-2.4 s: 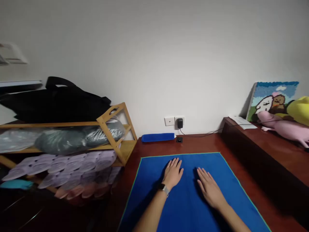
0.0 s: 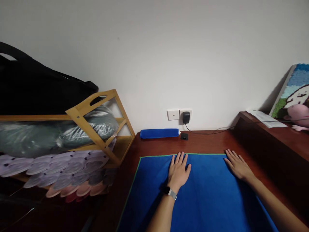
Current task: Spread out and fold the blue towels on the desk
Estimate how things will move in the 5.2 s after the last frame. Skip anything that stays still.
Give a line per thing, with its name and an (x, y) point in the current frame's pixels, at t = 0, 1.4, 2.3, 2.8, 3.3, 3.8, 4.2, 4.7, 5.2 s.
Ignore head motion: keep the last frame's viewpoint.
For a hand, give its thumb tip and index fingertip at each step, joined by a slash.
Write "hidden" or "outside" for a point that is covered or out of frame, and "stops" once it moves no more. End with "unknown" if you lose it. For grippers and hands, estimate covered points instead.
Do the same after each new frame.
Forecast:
blue towel with green trim: (197, 197) (193, 198) (194, 195) (198, 205) (193, 203) (196, 202) (197, 205) (195, 198) (196, 205)
left hand: (190, 165)/(188, 154) (151, 165)/(151, 155) unknown
right hand: (225, 160)/(225, 151) (216, 163)/(217, 152) (232, 163)/(234, 154) (172, 187)/(175, 170) (193, 189)/(195, 173) (247, 186)/(247, 173) (186, 211)/(187, 186) (237, 200)/(239, 184) (250, 200)/(250, 184)

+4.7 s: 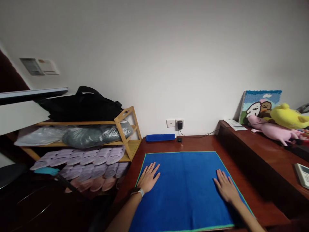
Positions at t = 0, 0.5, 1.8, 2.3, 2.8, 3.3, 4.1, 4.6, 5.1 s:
right hand: (214, 180)/(217, 171) (222, 180)/(225, 171) (233, 197)/(235, 185) (233, 197)/(234, 184) (233, 198)/(235, 185) (233, 197)/(235, 185) (233, 197)/(234, 186) (235, 203)/(234, 188) (216, 182)/(220, 173)

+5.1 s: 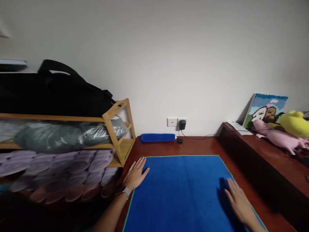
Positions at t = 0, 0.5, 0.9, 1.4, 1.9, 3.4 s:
right hand: (225, 192)/(226, 180) (192, 163)/(193, 156) (216, 160)/(217, 154) (216, 170)/(216, 161) (221, 174)/(220, 165) (239, 208)/(235, 191)

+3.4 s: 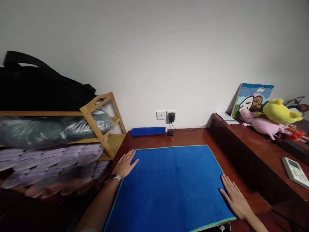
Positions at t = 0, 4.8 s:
blue towel with green trim: (174, 180) (100, 221)
left hand: (138, 160)/(136, 151) outside
right hand: (221, 191)/(220, 177) (151, 149)/(147, 149)

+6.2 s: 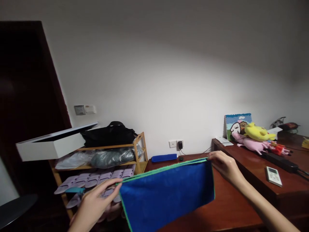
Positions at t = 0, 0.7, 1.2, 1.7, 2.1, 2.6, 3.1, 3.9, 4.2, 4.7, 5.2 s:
blue towel with green trim: (169, 193) (182, 193) (192, 200) (196, 193) (191, 203) (189, 196) (187, 196) (190, 194) (184, 191) stops
left hand: (121, 186)/(121, 183) (134, 176)/(133, 172) (147, 179)/(146, 176) (156, 183)/(156, 180) (165, 182)/(166, 179) (164, 176)/(166, 173) (173, 183)/(173, 175) (184, 182)/(183, 175) (179, 188)/(175, 181) (193, 171)/(193, 167) (175, 171)/(172, 167)
right hand: (212, 161)/(210, 162) (231, 167)/(232, 167) (242, 177)/(241, 175) (241, 172)/(242, 170) (207, 175)/(206, 175) (202, 167)/(200, 166) (201, 198)/(206, 190) (199, 178)/(203, 173) (191, 172)/(193, 167) (194, 172)/(194, 167) (194, 171)/(195, 167)

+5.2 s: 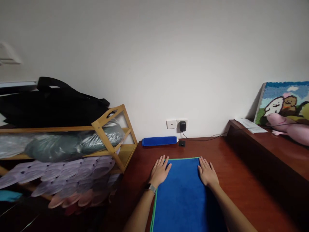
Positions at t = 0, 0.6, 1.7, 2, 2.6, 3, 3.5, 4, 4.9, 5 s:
blue towel with green trim: (184, 197) (185, 198) (185, 202) (185, 205) (186, 202) (186, 204) (186, 203) (184, 205) (184, 205) (184, 209)
left hand: (171, 164)/(168, 157) (172, 163)/(169, 154) (170, 166)/(167, 157) (171, 165)/(167, 157) (196, 175)/(192, 164) (177, 192)/(171, 177) (173, 197)/(166, 180) (203, 197)/(198, 180) (171, 205)/(165, 187) (172, 205)/(167, 187)
right hand: (199, 166)/(200, 158) (198, 165)/(199, 157) (199, 165)/(200, 157) (199, 166)/(200, 158) (200, 171)/(201, 162) (200, 172)/(201, 163) (204, 194)/(207, 181) (205, 197)/(207, 182) (209, 213)/(211, 196) (209, 213)/(211, 195)

